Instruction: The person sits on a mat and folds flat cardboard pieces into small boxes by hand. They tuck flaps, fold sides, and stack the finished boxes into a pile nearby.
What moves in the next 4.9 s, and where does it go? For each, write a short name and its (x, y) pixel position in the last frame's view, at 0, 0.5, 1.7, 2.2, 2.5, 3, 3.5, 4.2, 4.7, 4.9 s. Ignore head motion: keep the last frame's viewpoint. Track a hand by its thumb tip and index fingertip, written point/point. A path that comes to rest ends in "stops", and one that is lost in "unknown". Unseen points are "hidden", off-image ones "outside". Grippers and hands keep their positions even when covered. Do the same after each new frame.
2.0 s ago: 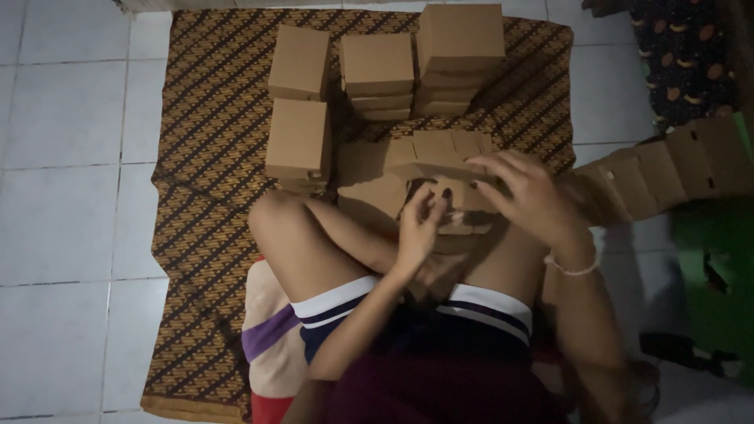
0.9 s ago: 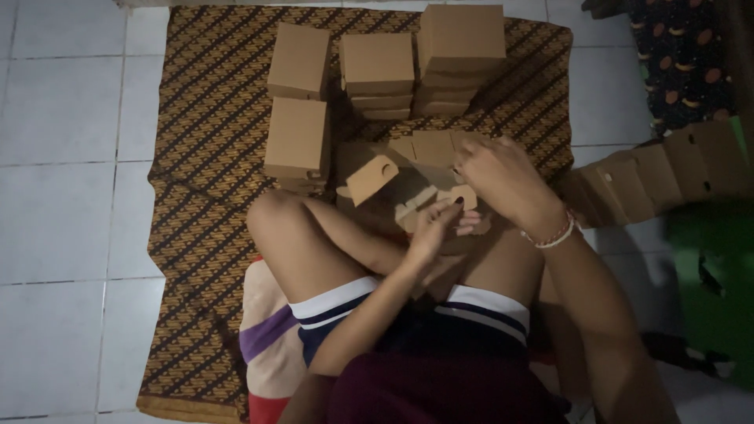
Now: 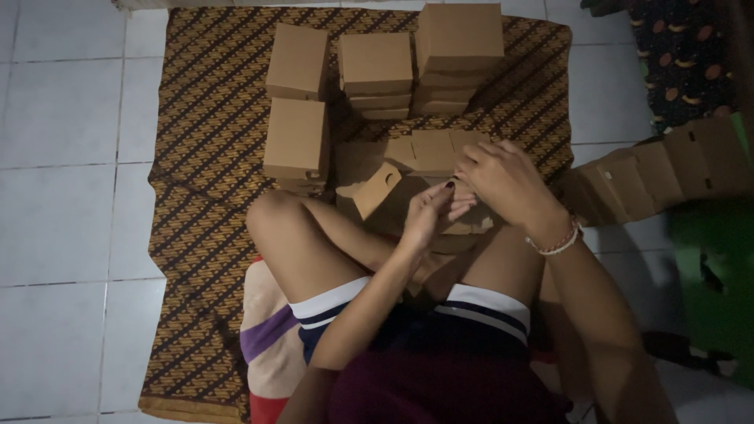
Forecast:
brown cardboard folding box: (415, 198) (415, 193) (410, 191) (417, 196) (410, 184) (413, 192) (405, 181) (411, 203) (412, 204) (415, 208)
left hand: (450, 186)/(457, 182) (450, 186)/(459, 183) (450, 189)/(443, 200) (455, 204)/(445, 216) (468, 219)/(457, 217) (462, 215)/(449, 207) (405, 181)/(416, 204) (417, 182)/(419, 208) (425, 184)/(412, 213) (437, 203)/(420, 211)
right hand: (458, 172)/(474, 173) (458, 173)/(469, 165) (461, 208)/(465, 191) (459, 199)/(464, 185) (440, 194)/(436, 155) (447, 165)/(442, 158) (461, 169)/(441, 166) (433, 200)/(442, 179) (436, 190)/(437, 185) (438, 183)/(436, 179)

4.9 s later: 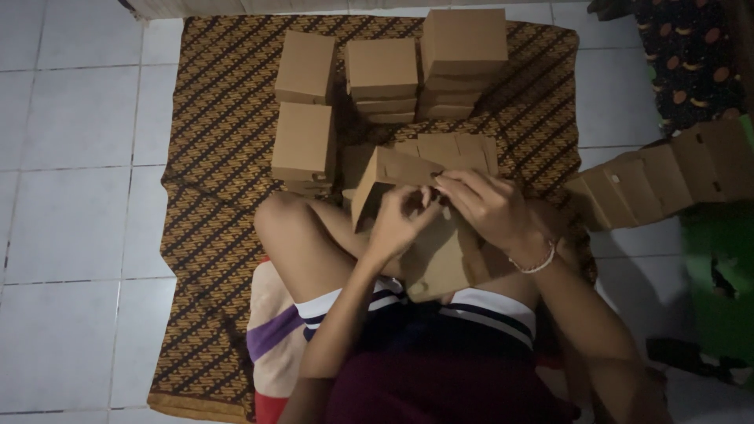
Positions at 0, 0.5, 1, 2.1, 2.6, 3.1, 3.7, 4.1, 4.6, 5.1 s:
brown cardboard folding box: (418, 210) (424, 195) (430, 191) (430, 186) (424, 181) (414, 180) (418, 164) (443, 187) (438, 178) (434, 180)
left hand: (440, 205)/(423, 213) (441, 199)/(440, 211) (432, 196)/(438, 209) (432, 190)/(436, 203) (429, 188)/(430, 192) (384, 163)/(401, 189) (373, 151)/(399, 157) (394, 171)/(414, 150) (357, 177)/(354, 171) (378, 203)/(376, 181)
right hand: (442, 186)/(439, 181) (446, 181)/(446, 179) (449, 176)/(452, 177) (447, 180)/(450, 180) (448, 181)/(452, 183) (448, 203)/(446, 190) (450, 229)/(478, 205) (484, 201)/(496, 160) (521, 188)/(531, 163) (481, 214)/(510, 150)

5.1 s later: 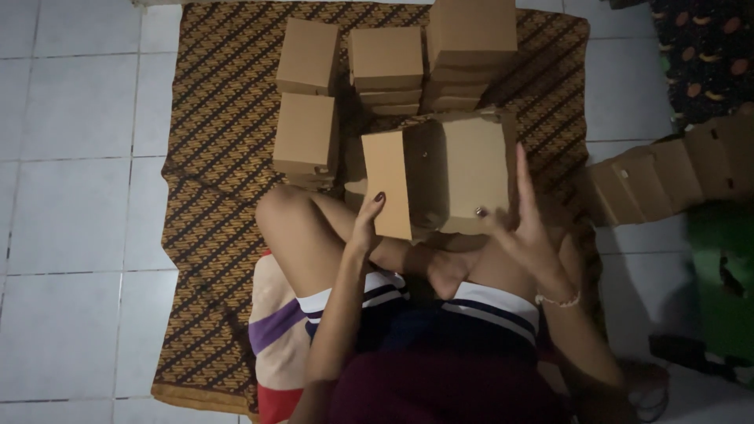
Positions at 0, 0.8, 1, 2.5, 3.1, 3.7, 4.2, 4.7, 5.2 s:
brown cardboard folding box: (438, 177) (443, 170) (439, 166) (431, 164) (429, 160) (418, 162) (392, 203) (394, 203) (386, 109)
left hand: (381, 198)/(379, 176) (391, 196)/(379, 178) (390, 197)/(373, 173) (411, 186)/(387, 149) (421, 177)/(390, 146) (374, 209)/(366, 170) (360, 202)/(349, 165) (373, 219)/(346, 175) (340, 201)/(356, 184)
right hand: (486, 213)/(518, 147) (491, 215)/(528, 140) (501, 207)/(538, 145) (469, 215)/(479, 152) (446, 221)/(467, 160) (425, 217)/(437, 177) (425, 243)/(401, 229) (434, 237)/(435, 223) (420, 128)/(427, 133)

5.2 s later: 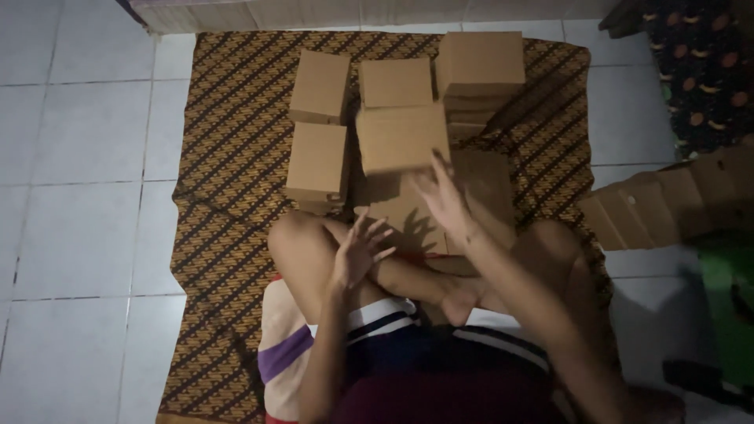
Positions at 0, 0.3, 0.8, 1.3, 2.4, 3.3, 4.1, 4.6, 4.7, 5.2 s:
brown cardboard folding box: (403, 141) (386, 84) (395, 75) (395, 72) (405, 69) stops
flat die-cut cardboard sheet: (422, 210) (422, 210) (422, 210) (422, 210) (422, 210) (459, 200) (507, 235) (518, 253) (525, 258) (544, 275)
left hand: (352, 227)/(367, 209) (356, 222)/(376, 209) (361, 217)/(381, 206) (360, 216)/(380, 206) (361, 222)/(378, 208) (331, 232)/(375, 221) (410, 222)/(409, 213) (400, 212)/(406, 207) (400, 211)/(406, 210) (424, 227)/(428, 225)
right hand: (433, 155)/(438, 159) (411, 88)/(425, 110) (426, 80)/(438, 107) (424, 73)/(435, 104) (433, 253)/(423, 222) (453, 212)/(444, 199) (514, 175)/(503, 167) (502, 209)/(486, 202) (497, 215)/(484, 206) (467, 221)/(459, 203)

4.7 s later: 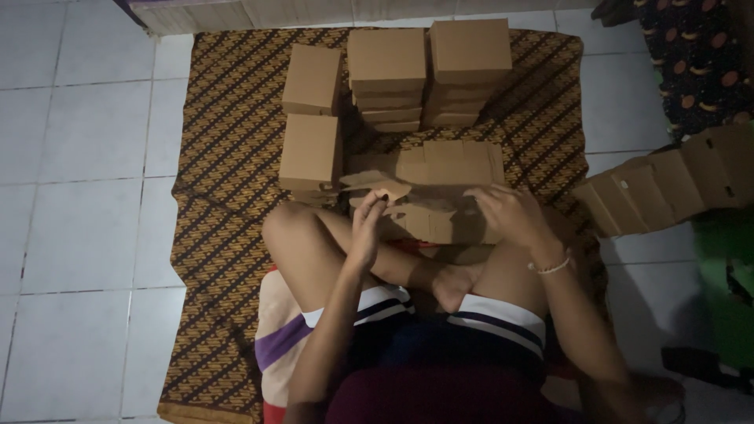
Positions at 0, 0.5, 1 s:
left hand: (384, 200)/(390, 198) (407, 214)/(412, 212) (428, 228)/(429, 220)
right hand: (480, 200)/(467, 192) (450, 206)/(442, 189) (454, 185)/(470, 208)

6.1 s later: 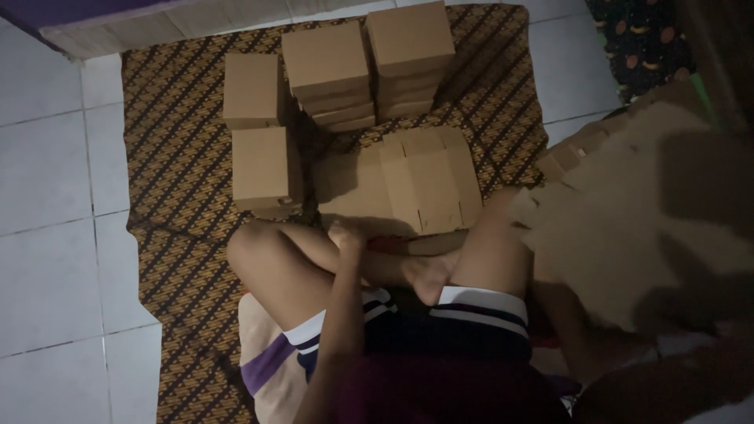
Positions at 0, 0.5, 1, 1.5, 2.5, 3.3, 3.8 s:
flat die-cut cardboard sheet: hidden hidden (539, 179) (401, 180) (355, 209) stops
left hand: (347, 225)/(338, 221) (378, 225)/(366, 204) (372, 226)/(370, 205) (380, 176)/(385, 187) (363, 222)/(364, 231) (377, 229)/(377, 212) (389, 228)/(387, 210)

